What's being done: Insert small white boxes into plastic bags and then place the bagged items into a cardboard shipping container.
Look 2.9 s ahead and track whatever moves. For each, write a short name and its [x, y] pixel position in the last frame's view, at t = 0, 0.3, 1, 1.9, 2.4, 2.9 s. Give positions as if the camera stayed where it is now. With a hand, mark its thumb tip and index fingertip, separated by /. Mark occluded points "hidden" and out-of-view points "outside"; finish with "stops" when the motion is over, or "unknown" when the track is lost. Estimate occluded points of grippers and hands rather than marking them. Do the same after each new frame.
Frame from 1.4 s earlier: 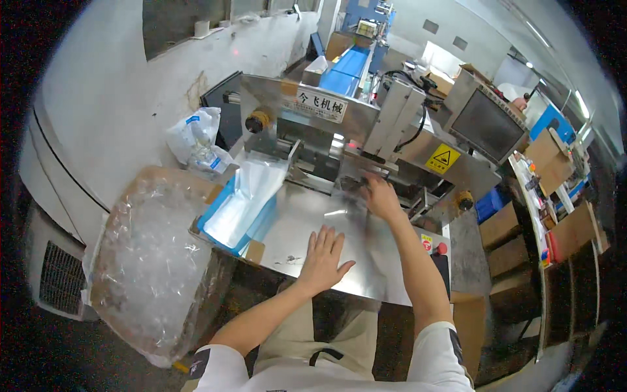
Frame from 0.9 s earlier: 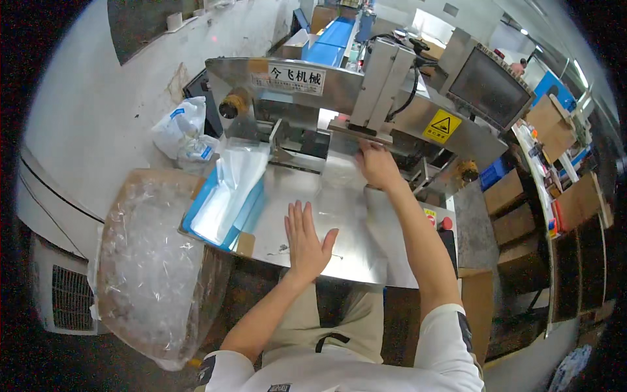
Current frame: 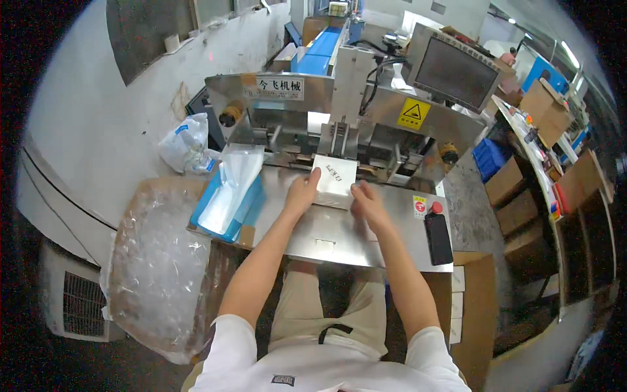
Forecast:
small white box in clear plastic bag: [333, 180] [332, 181] [474, 303] [442, 343] [434, 358] [434, 358]
left hand: [320, 170]/[305, 173] [324, 171]/[311, 177] [290, 152]/[292, 153] [184, 252]/[180, 244] [326, 255]/[316, 231] outside
right hand: [355, 186]/[362, 182] [349, 185]/[355, 184] [479, 315]/[481, 314] [441, 354]/[440, 357] [469, 388]/[463, 390] outside

